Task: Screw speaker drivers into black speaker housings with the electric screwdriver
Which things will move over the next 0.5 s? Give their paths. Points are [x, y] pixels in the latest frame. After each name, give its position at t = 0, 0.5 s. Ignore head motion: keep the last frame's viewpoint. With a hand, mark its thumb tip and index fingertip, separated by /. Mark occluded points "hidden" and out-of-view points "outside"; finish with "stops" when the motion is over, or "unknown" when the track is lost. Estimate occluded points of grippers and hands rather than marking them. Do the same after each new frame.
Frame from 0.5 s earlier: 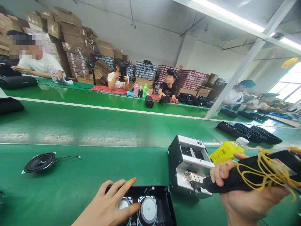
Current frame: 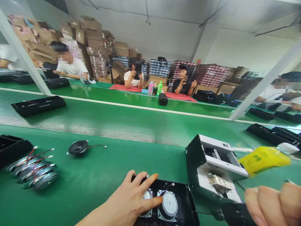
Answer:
black electric screwdriver with yellow cord: [259, 189] [216, 192]
black speaker housing: [162, 202] [156, 202]
left hand: [146, 216]/[162, 199] outside/[164, 200]

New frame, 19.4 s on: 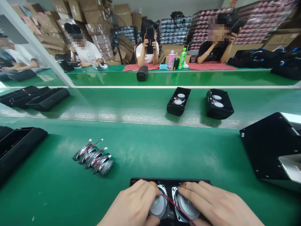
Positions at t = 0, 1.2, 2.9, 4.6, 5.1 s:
left hand: [156, 207]/[157, 204] [150, 207]/[160, 201] unknown

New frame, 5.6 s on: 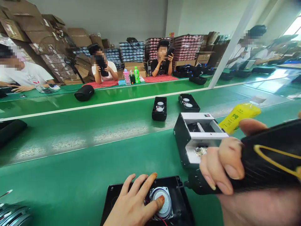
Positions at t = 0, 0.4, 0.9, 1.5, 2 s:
black electric screwdriver with yellow cord: [259, 160] [214, 142] [196, 142] [190, 156] [188, 156]
black speaker housing: [147, 204] [147, 208] [145, 210] stops
left hand: [154, 203]/[160, 194] outside/[160, 198] outside/[161, 200] outside/[160, 197] outside/[159, 196]
right hand: outside/[237, 126] [244, 154]/[187, 133] [215, 150]/[176, 133] [193, 157]/[166, 161] [203, 168]/[167, 171]

